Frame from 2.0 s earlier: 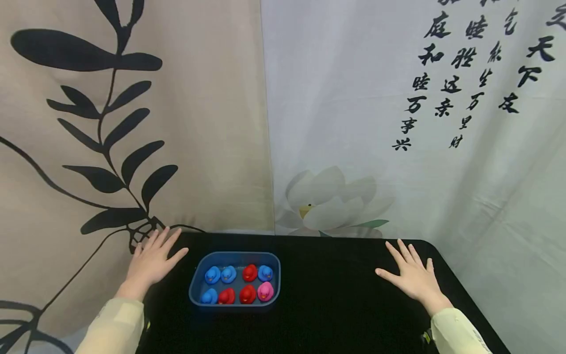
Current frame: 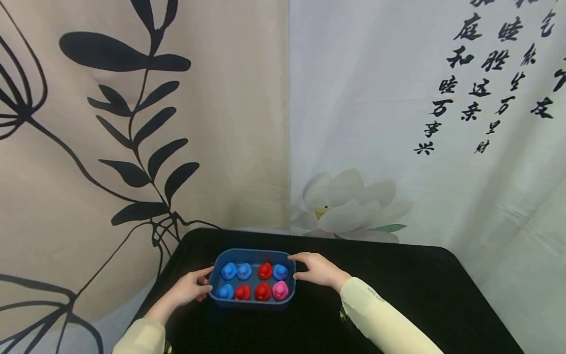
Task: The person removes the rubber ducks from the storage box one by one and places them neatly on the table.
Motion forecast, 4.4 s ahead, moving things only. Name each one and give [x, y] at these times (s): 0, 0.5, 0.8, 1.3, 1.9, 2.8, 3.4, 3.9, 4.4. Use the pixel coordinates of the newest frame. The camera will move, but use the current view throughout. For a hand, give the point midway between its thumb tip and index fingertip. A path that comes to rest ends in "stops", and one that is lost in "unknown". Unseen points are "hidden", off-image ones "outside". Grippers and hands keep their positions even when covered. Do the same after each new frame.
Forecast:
blue rubber duck: [280, 272] [280, 272] [280, 272] [280, 272] [280, 273] [280, 273] [277, 269] [280, 266] [298, 261]
right hand: [286, 265] [280, 269] [276, 270] [274, 271] [275, 273] [274, 273] [270, 269] [275, 265] [292, 261]

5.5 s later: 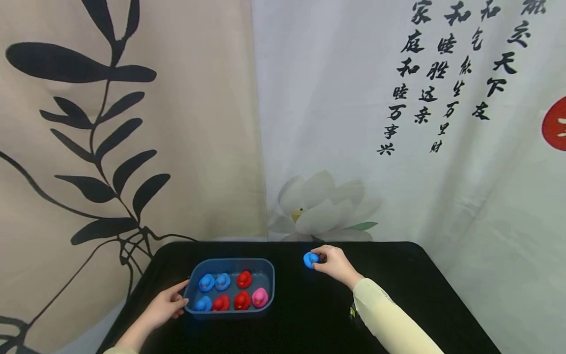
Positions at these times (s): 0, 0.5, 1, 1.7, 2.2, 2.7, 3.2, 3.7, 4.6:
blue rubber duck: [310, 260] [331, 265] [345, 273] stops
right hand: [306, 258] [326, 264] [339, 272] [342, 271] [342, 271] [341, 272] [339, 268] [317, 262] [266, 275]

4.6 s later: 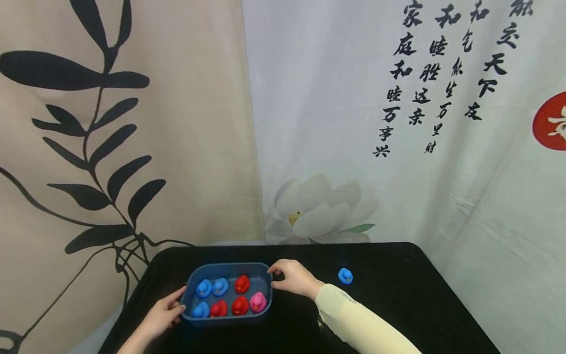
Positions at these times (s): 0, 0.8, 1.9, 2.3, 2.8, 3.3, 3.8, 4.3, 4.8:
pink rubber duck: [258, 303] [258, 303] [257, 302] [257, 302] [256, 295] [256, 289] [263, 278] [284, 272] [307, 272]
right hand: [264, 278] [248, 295] [249, 301] [250, 303] [249, 294] [251, 286] [258, 275] [278, 270] [301, 270]

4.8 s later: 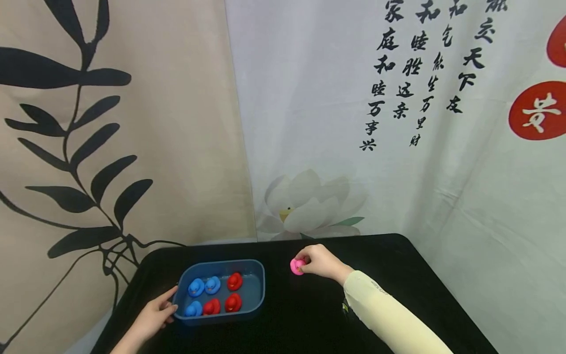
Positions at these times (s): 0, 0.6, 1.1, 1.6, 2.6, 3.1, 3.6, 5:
pink rubber duck: [298, 266] [321, 269] [335, 274] [343, 280] [343, 292] [344, 292] [344, 292] hidden
right hand: [291, 265] [316, 267] [329, 272] [337, 276] [336, 290] [337, 290] [338, 289] [270, 260]

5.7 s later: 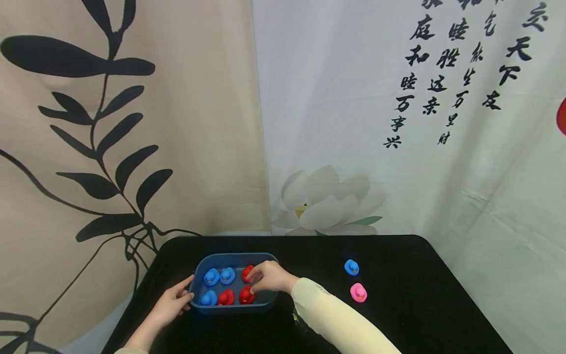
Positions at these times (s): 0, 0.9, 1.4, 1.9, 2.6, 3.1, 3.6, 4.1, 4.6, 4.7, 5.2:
red rubber duck: [247, 295] [246, 297] [245, 296] [255, 287] [280, 261] [302, 253] [325, 254] [354, 256] [368, 258] [369, 260] [369, 263]
right hand: [244, 285] [238, 296] [238, 297] [249, 284] [276, 257] [297, 250] [321, 252] [350, 252] [364, 255] stops

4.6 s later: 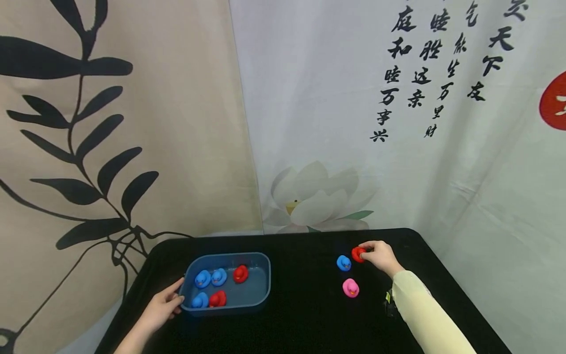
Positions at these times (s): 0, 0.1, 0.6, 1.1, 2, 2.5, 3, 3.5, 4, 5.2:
right hand: [355, 251] [355, 253] [355, 256] [357, 260] [359, 261] [361, 253] [326, 237] [281, 240] [251, 249] [231, 270]

